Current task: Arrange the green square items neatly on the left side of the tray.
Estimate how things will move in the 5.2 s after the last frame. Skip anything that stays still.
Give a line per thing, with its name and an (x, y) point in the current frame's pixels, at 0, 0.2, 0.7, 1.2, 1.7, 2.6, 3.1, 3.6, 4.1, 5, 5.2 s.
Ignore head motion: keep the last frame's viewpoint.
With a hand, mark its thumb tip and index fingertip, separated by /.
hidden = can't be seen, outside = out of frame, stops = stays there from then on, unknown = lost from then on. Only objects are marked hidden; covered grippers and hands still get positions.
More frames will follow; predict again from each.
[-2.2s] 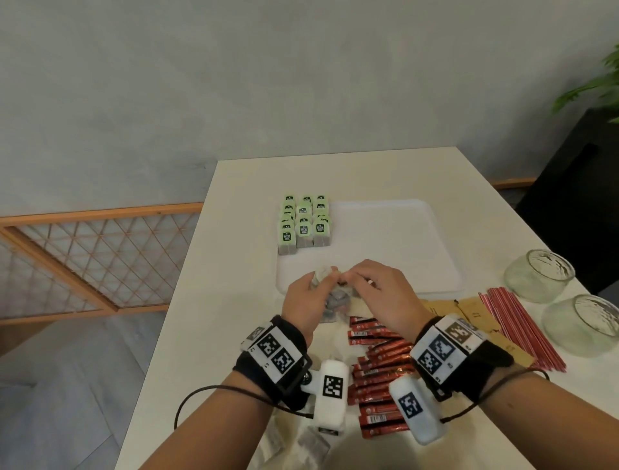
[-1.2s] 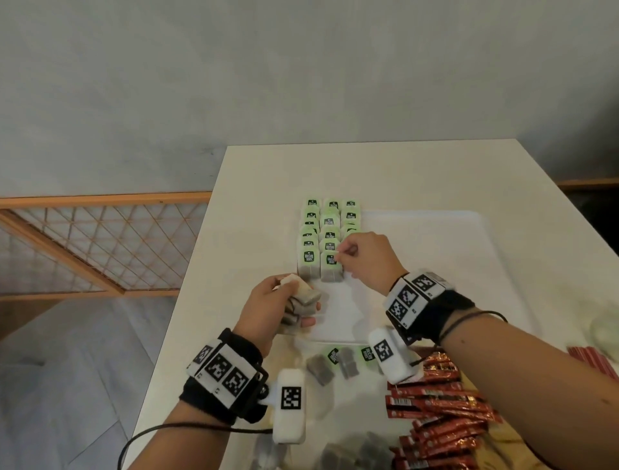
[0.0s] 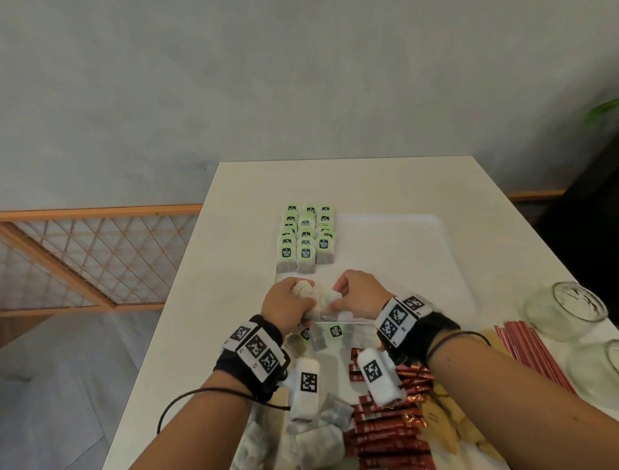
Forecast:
bunch of tea bags: (307, 297) (313, 288) (321, 291) (301, 291) (300, 286) (324, 290) (304, 289) (240, 286) (264, 278) hidden hidden
green-tagged tea bag: (329, 300) (332, 296) (339, 289) (332, 268) (324, 258) stops
green-tagged tea bag: hidden hidden hidden hidden hidden hidden (322, 293) (286, 270) stops
left hand: (312, 302)/(315, 287) (323, 294)/(323, 280) (335, 280)/(333, 276) (299, 282)/(309, 280) (300, 281)/(307, 278) (343, 292)/(344, 285) (314, 287)/(318, 291) (251, 264)/(257, 269) (279, 281)/(272, 264) (350, 294)/(346, 279) (345, 283)/(344, 274)
right hand: (328, 307)/(336, 291) (338, 292)/(341, 282) (346, 270)/(341, 267) (337, 259)/(335, 259) (329, 245)/(332, 241) (343, 276)/(349, 283) (324, 279)/(327, 282) (290, 262)/(289, 260) (279, 262)/(282, 260) (345, 276)/(350, 284) (352, 271)/(348, 281)

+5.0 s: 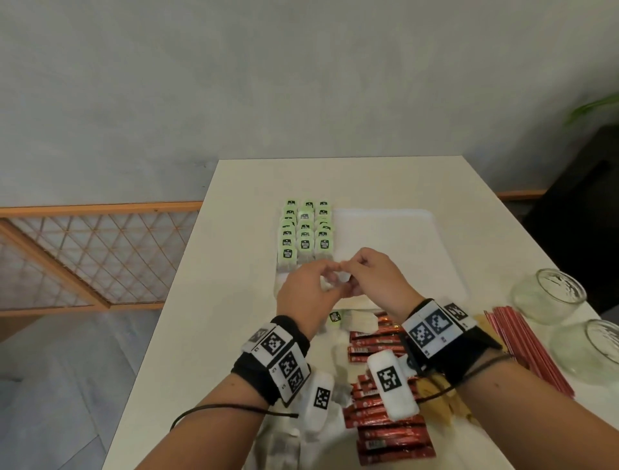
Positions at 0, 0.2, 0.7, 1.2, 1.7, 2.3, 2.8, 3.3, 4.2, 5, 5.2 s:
green-tagged tea bag: (336, 276) (342, 268) (326, 275) (305, 257) stops
green-tagged tea bag: hidden hidden hidden (269, 270) (292, 258) (342, 272) (318, 271) (326, 265) (324, 258) stops
bunch of tea bags: (321, 420) (321, 420) (321, 420) (321, 420) (321, 420) (321, 420) (321, 420) (321, 420) (321, 420) (327, 388) (331, 374)
left hand: (349, 278)/(345, 264) (344, 269)/(343, 260) (313, 265)/(316, 263) (264, 265)/(278, 246) (288, 248)/(296, 230) (326, 258)/(321, 263) (313, 261)/(317, 271) (289, 269)/(287, 262) (279, 365)/(281, 339) (285, 386)/(279, 363) (285, 375)/(285, 360)
right hand: (344, 262)/(349, 269) (350, 257)/(347, 267) (328, 263)/(330, 266) (306, 246)/(306, 247) (306, 241)/(306, 243) (333, 258)/(342, 262) (323, 261)/(329, 257) (331, 256)/(332, 259) (322, 360)/(321, 342) (331, 398)/(335, 375) (339, 379)/(340, 366)

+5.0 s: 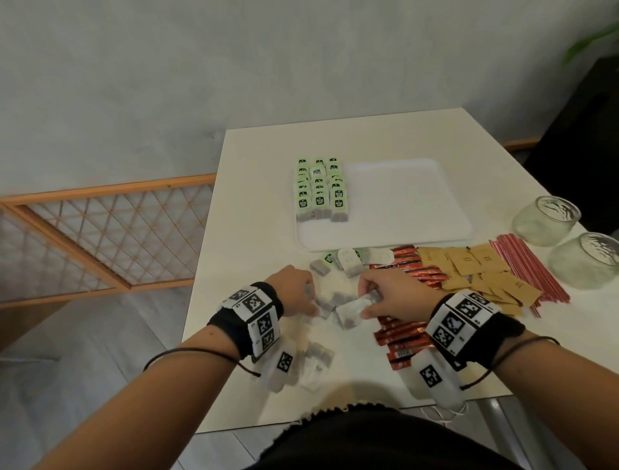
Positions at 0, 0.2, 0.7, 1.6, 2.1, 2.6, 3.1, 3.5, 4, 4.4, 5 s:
bunch of tea bags: (355, 310) (357, 298) (344, 284) (363, 262) (354, 256) (364, 247) (340, 226) (300, 230) (294, 227) (308, 222) (314, 233)
green-tagged tea bag: hidden hidden hidden hidden hidden hidden (358, 226) (331, 227) (320, 207) stops
left hand: (318, 311)/(310, 295) (317, 302)/(316, 291) (327, 276)/(323, 280) (353, 239)/(370, 255) (356, 250)/(359, 252) (369, 235)/(373, 240) (350, 216)/(349, 226) (308, 219)/(308, 224) (287, 220)/(300, 220) (315, 221)/(318, 214) (317, 236)/(323, 233)
right hand: (360, 315)/(361, 297) (366, 299)/(366, 288) (356, 281)/(353, 277) (377, 255)/(375, 253) (386, 248)/(382, 243) (371, 234)/(374, 236) (370, 213)/(362, 205) (336, 218)/(333, 217) (325, 198)/(320, 195) (331, 213)/(318, 200) (348, 198)/(353, 198)

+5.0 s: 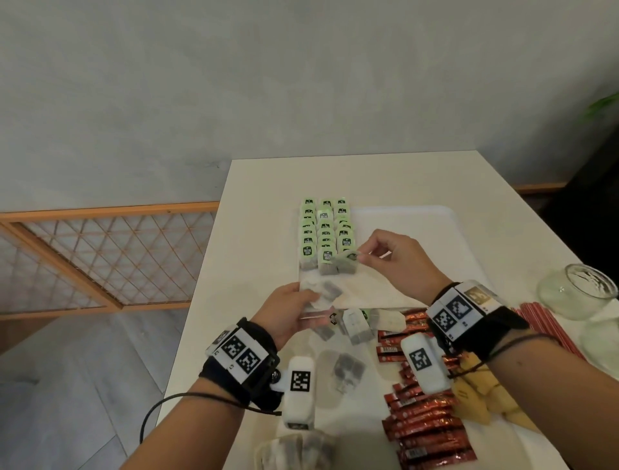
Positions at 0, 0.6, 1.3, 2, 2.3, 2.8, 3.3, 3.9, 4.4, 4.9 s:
bunch of tea bags: (319, 294) (276, 269) (305, 269) (343, 286) (336, 282) (307, 261) (296, 251) (307, 258) hidden hidden
green-tagged tea bag: (346, 261) (311, 269) (310, 264) (309, 259) (309, 259) (309, 259) (309, 259) (309, 259) (309, 259) hidden
green-tagged tea bag: hidden hidden hidden hidden hidden (355, 294) (351, 277) (347, 267) stops
green-tagged tea bag: hidden hidden hidden hidden (351, 292) (324, 268) (312, 255) (325, 261) (332, 277) (329, 266)
green-tagged tea bag: hidden hidden hidden hidden hidden hidden hidden hidden (292, 273) (303, 256)
left hand: (322, 296)/(329, 292) (273, 271)/(280, 266) (308, 262)/(311, 261) (354, 271)/(356, 275) (347, 287)/(352, 279) (320, 261)/(317, 264) (305, 248)/(309, 251) (317, 254)/(320, 261) (285, 256)/(298, 264) (300, 253)/(292, 251)
right hand: (358, 256)/(364, 258) (318, 259)/(319, 259) (316, 257)/(317, 260) (363, 293)/(360, 284) (360, 283)/(359, 274) (355, 296)/(354, 280) (355, 274)/(360, 277) (340, 247)/(344, 245) (331, 272)/(338, 273) (321, 245)/(331, 240)

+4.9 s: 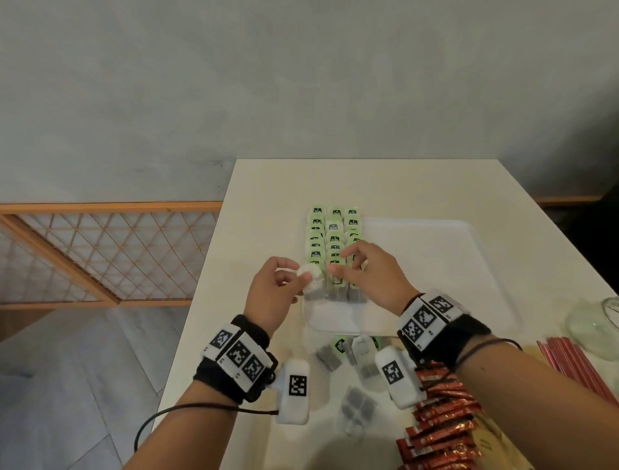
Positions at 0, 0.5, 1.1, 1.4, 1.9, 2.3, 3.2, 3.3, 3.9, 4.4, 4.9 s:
small bunch of tea bags: (357, 410) (357, 410) (357, 410) (357, 410) (357, 410) (359, 424) (373, 413) (365, 436) (421, 394) (415, 358) (392, 353)
left hand: (307, 273)/(298, 269) (342, 275)/(328, 265) (317, 284)/(314, 274) (318, 295)/(314, 283) (318, 326)/(319, 319) outside/(307, 454) (322, 432)/(324, 402) (337, 420)/(332, 399) (392, 455)/(383, 388) (388, 374)/(379, 377) (393, 344)/(398, 350)
right hand: (330, 265)/(341, 258) (325, 258)/(331, 271) (371, 277)/(370, 282) (362, 293)/(373, 281) (364, 356)/(366, 342) (367, 432)/(346, 413) (375, 411)/(383, 413) (370, 440)/(368, 425) (434, 379)/(441, 390) (438, 364)/(435, 368) (401, 352)/(403, 342)

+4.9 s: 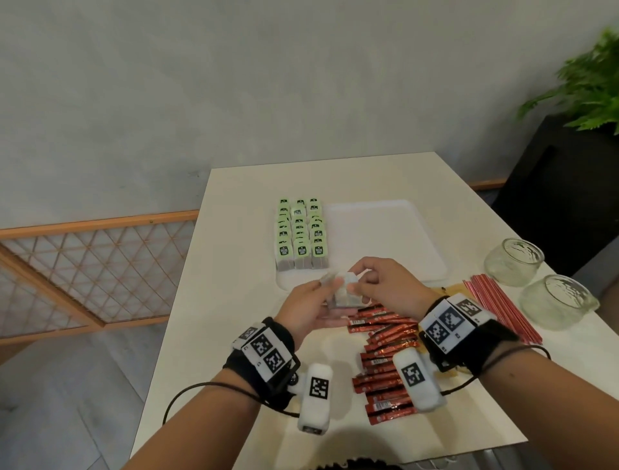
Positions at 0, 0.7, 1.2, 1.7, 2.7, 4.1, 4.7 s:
small bunch of tea bags: (343, 291) (327, 280) (301, 270) (288, 268) (302, 268) (302, 265) hidden
left hand: (339, 278)/(347, 287) (337, 274)/(333, 286) (306, 263)/(306, 272) (287, 265)/(293, 263) (308, 259)/(313, 262) (302, 254)/(295, 253) (284, 262)/(282, 267)
right hand: (348, 286)/(349, 279) (334, 263)/(336, 272) (329, 259)/(330, 263) (328, 254)/(330, 255) (319, 265)/(319, 259) (298, 247)/(301, 252) (317, 246)/(320, 254)

